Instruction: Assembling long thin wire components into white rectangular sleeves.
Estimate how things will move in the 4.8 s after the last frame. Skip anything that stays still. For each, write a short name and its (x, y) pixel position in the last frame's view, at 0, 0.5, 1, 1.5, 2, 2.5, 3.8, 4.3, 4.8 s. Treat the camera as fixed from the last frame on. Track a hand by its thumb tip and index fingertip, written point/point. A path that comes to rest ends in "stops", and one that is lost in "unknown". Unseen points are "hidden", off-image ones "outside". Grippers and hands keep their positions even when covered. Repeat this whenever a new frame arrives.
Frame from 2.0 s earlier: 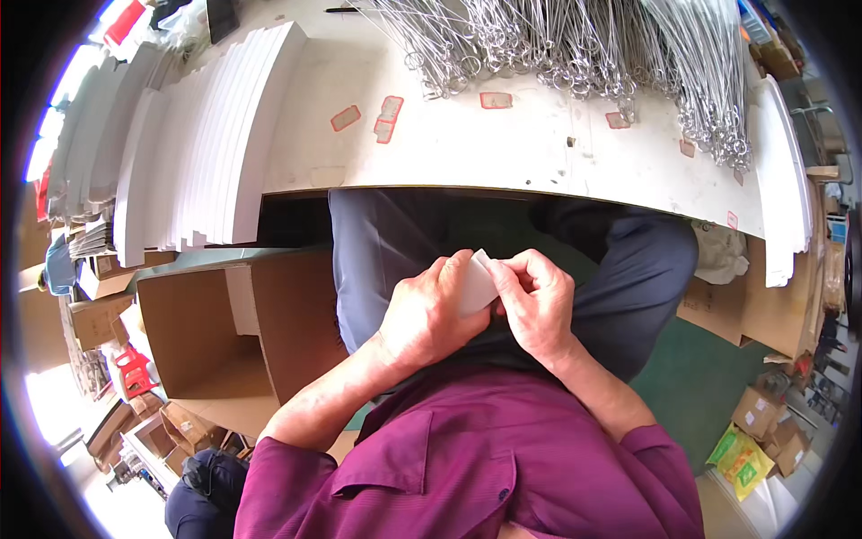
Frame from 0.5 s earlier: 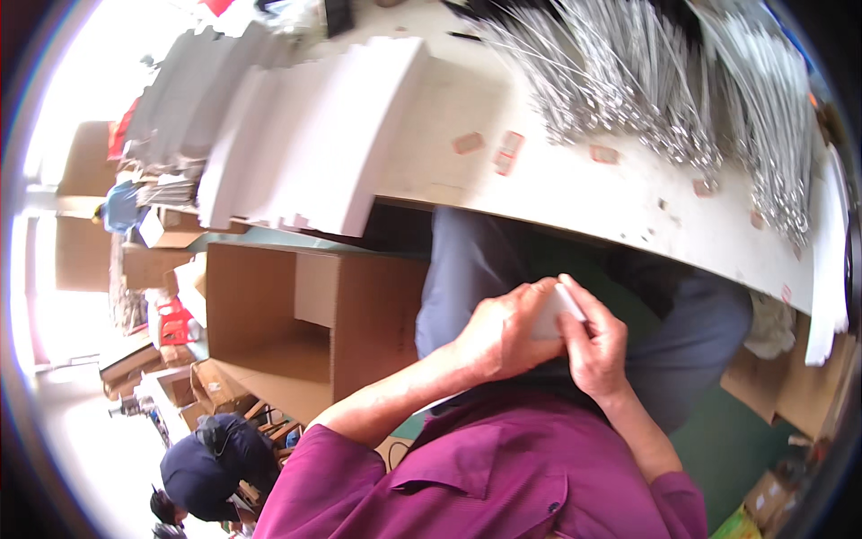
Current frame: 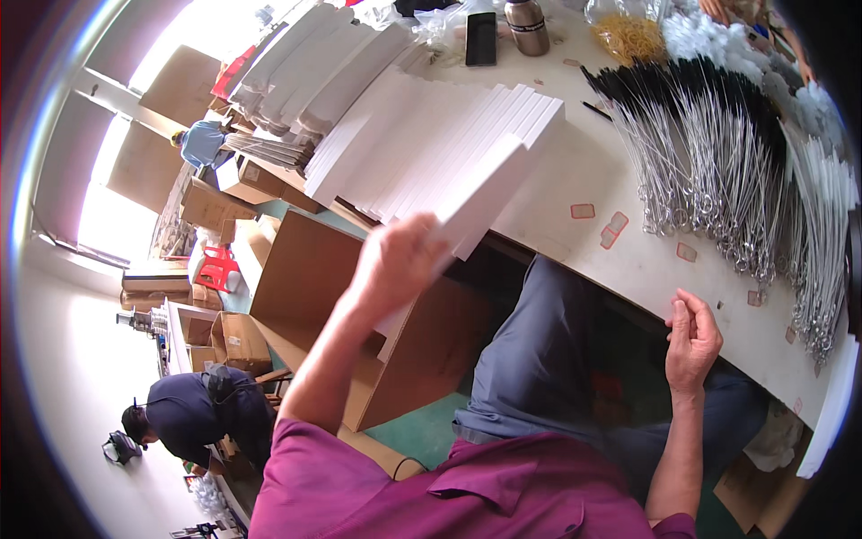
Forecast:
long white cardboard box: (451, 229) (377, 129) (365, 132) stops
long white cardboard box: hidden hidden hidden hidden hidden hidden hidden (766, 330) (723, 326)
left hand: (443, 245)/(435, 228) (377, 135)/(366, 133) (332, 195)/(289, 201) (345, 179)/(324, 184) (302, 212)/(305, 194) (544, 251)/(558, 228) (606, 245)/(609, 235) (664, 336)/(686, 318) (679, 347)/(720, 307)
right hand: (678, 305)/(677, 294) (678, 305)/(677, 301) (681, 305)/(680, 299) (679, 303)/(679, 298) (657, 301)/(656, 300) (782, 355)/(789, 352) unknown

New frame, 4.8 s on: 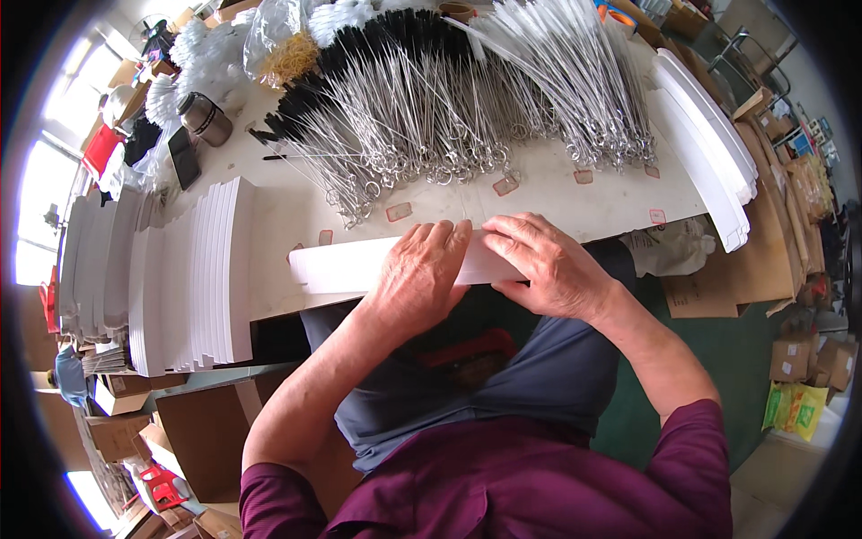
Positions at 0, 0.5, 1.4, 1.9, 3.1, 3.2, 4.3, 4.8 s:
long white cardboard box: (424, 261) (405, 261) (404, 264) (396, 264) (395, 243) (394, 243) (424, 250) (419, 280)
left hand: (463, 286)/(468, 224) (446, 276)/(449, 220) (445, 273)/(451, 229) (443, 279)/(444, 230) (400, 274)/(381, 222) (399, 273)/(380, 222) (375, 301)/(345, 253) (352, 324)/(340, 287)
right hand: (503, 285)/(487, 243) (505, 260)/(518, 220) (509, 236)/(510, 254) (495, 264)/(498, 210) (475, 256)/(457, 206) (475, 254)/(458, 203) (514, 256)/(514, 198) (515, 262)/(508, 227)

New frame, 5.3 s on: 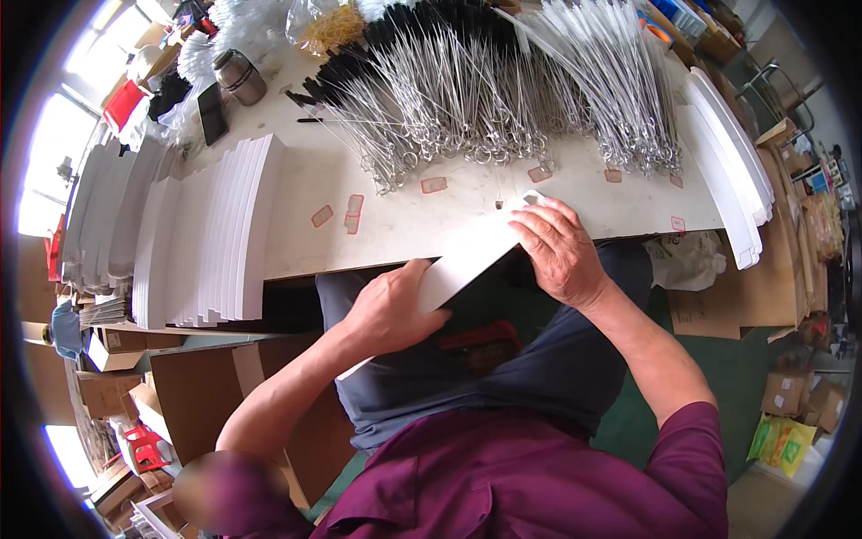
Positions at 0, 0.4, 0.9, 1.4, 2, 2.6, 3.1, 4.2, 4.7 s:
long white cardboard box: (442, 280) (439, 286) (425, 325) (416, 339) (423, 340) (427, 340) (439, 344) (431, 350) (428, 343)
left hand: (439, 312)/(422, 283) (443, 316)/(419, 286) (427, 356)/(409, 314) (436, 355)/(418, 301) (447, 346)/(437, 303) (455, 345)/(428, 306) (459, 353)/(430, 292) (446, 356)/(436, 320) (446, 351)/(430, 314)
right hand: (531, 244)/(514, 223) (548, 243)/(560, 216) (498, 287)/(509, 251) (467, 307)/(462, 302) (445, 338)/(443, 329) (451, 334)/(447, 308) (444, 328)/(450, 324) (455, 320)/(460, 331) (447, 333)/(447, 320)

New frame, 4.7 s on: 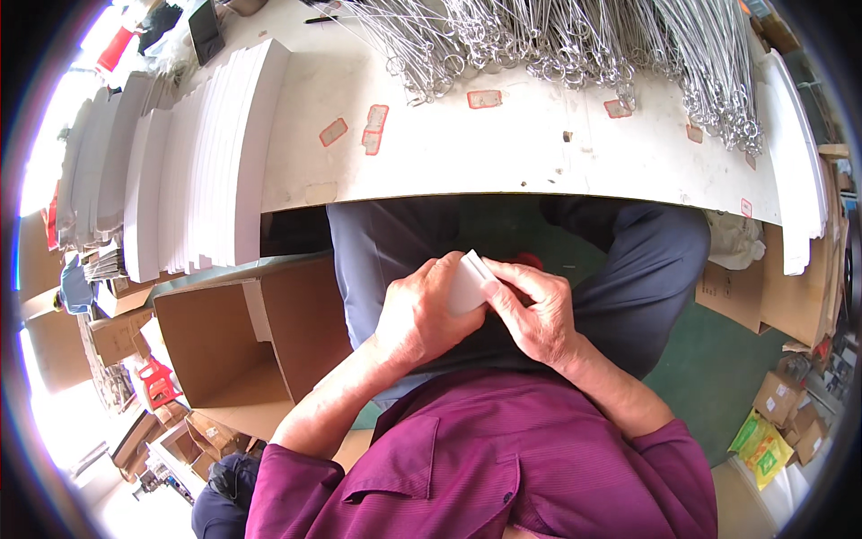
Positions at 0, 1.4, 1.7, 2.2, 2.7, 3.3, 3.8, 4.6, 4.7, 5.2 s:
long white cardboard box: (459, 294) (305, 190) (306, 146) stops
bunch of black-bristled wire brushes: hidden hidden hidden (368, 31) (360, 25) outside outside outside (584, 49) (666, 97)
left hand: (477, 301)/(463, 256) (334, 139)/(297, 152) (362, 71)/(339, 94) (400, 73)/(394, 86) (392, 71)/(382, 83) outside unknown
right hand: (483, 284)/(484, 267) (570, 142)/(570, 132) (572, 145)/(572, 139) (572, 146)/(571, 138) (566, 147)/(567, 139) (427, 62)/(411, 29) (433, 52)/(423, 22) outside (614, 25)/(534, 16) (682, 80)/(650, 64)

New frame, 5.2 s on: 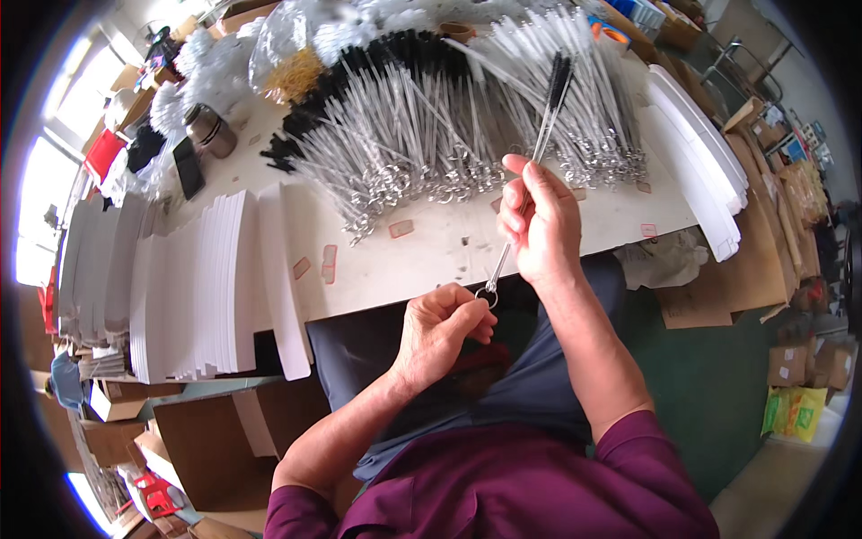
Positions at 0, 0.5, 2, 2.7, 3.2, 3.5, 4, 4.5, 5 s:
bunch of black-bristled wire brushes: (528, 182) (622, 185) (623, 188) (602, 128) (604, 118) (530, 111) (470, 235) (461, 258) (452, 265)
bunch of white-bristled wire brushes: hidden hidden (587, 94) (570, 38) (508, 54) (517, 137) (469, 237) (457, 260) (447, 265)
left hand: (482, 303)/(488, 313) (500, 266)/(497, 270) (588, 128)/(581, 129) outside outside outside (410, 131)/(405, 148) (375, 165)/(372, 177) (359, 183)/(360, 190)
right hand: (535, 163)/(509, 161) (621, 181)/(605, 180) (623, 190)/(604, 191) (606, 109)/(592, 110) (603, 109)/(588, 111) (549, 119)/(528, 148) (483, 236)/(459, 256) (477, 277)/(458, 292) (467, 286)/(453, 293)

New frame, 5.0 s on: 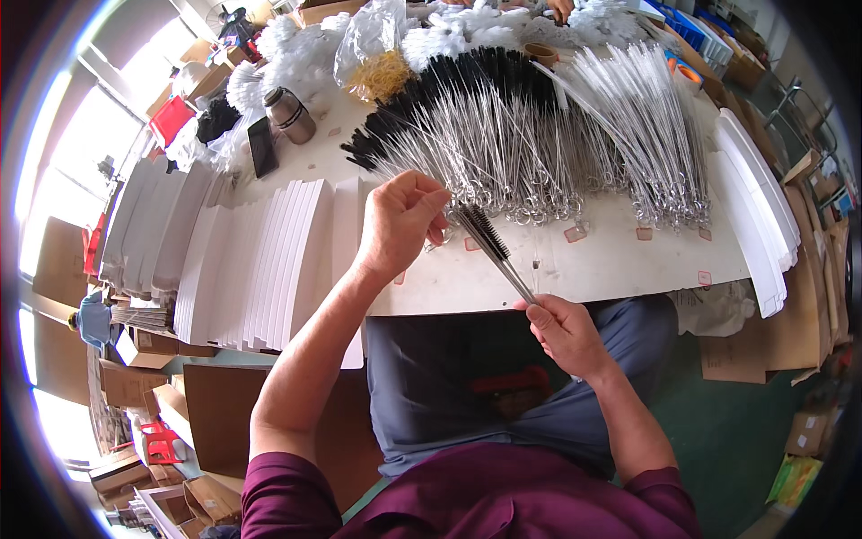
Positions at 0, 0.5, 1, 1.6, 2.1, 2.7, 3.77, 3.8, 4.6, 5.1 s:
long white cardboard box: (345, 260) (345, 260) (351, 271) (344, 259) (324, 254) (314, 260) (389, 358) (390, 362) (415, 388) (417, 386)
bunch of black-bristled wire brushes: (520, 286) (516, 296) (514, 297) (490, 331) (456, 356) (459, 344) hidden hidden (497, 352) (491, 349)
bunch of white-bristled wire brushes: (516, 286) (512, 296) (510, 298) (486, 333) (453, 362) (456, 350) hidden hidden (493, 347) (486, 345)
left hand: (444, 193)/(444, 200) (422, 265)/(417, 251) (365, 274)/(337, 283) (334, 245)/(365, 239) (332, 242)/(342, 222) (333, 252)/(354, 240) (460, 394)/(459, 342) (458, 395)/(460, 338) (465, 385)/(450, 356) (459, 382)/(445, 353)
right hand: (531, 308)/(515, 313) (528, 314)/(513, 316) (527, 316)/(511, 319) (513, 348)/(499, 354) (503, 379)/(495, 378) (505, 363)/(502, 363) (497, 382)/(493, 342) (496, 390)/(489, 348) (500, 326)/(495, 315) (505, 333)/(499, 329)

